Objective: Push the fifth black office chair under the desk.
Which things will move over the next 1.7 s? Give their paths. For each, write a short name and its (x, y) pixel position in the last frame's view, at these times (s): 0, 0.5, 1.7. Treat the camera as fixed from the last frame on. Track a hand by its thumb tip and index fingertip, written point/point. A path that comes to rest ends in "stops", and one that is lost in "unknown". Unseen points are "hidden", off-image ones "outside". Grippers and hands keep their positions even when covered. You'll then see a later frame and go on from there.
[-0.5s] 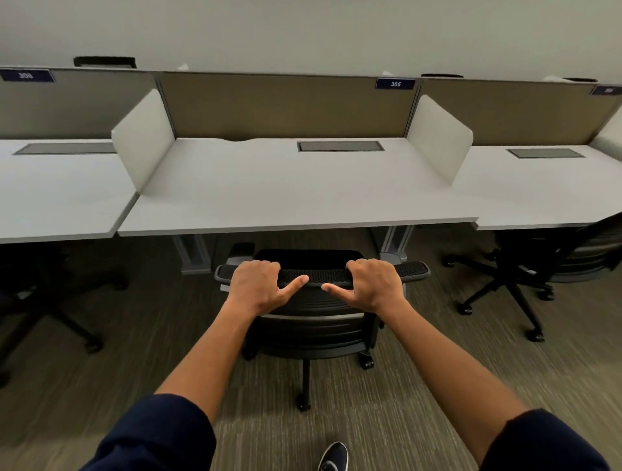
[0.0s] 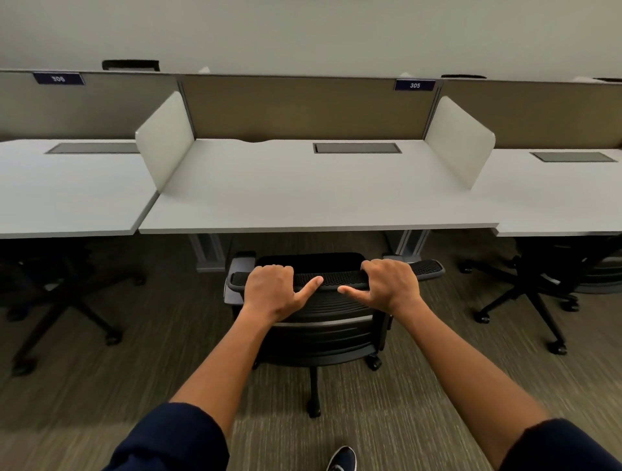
black office chair: (323, 317) (316, 285) (328, 220)
left hand: (321, 276)/(283, 292) (322, 249)/(288, 261) (326, 190)/(299, 203)
right hand: (340, 285)/(372, 281) (347, 242)/(365, 255) (352, 189)/(360, 204)

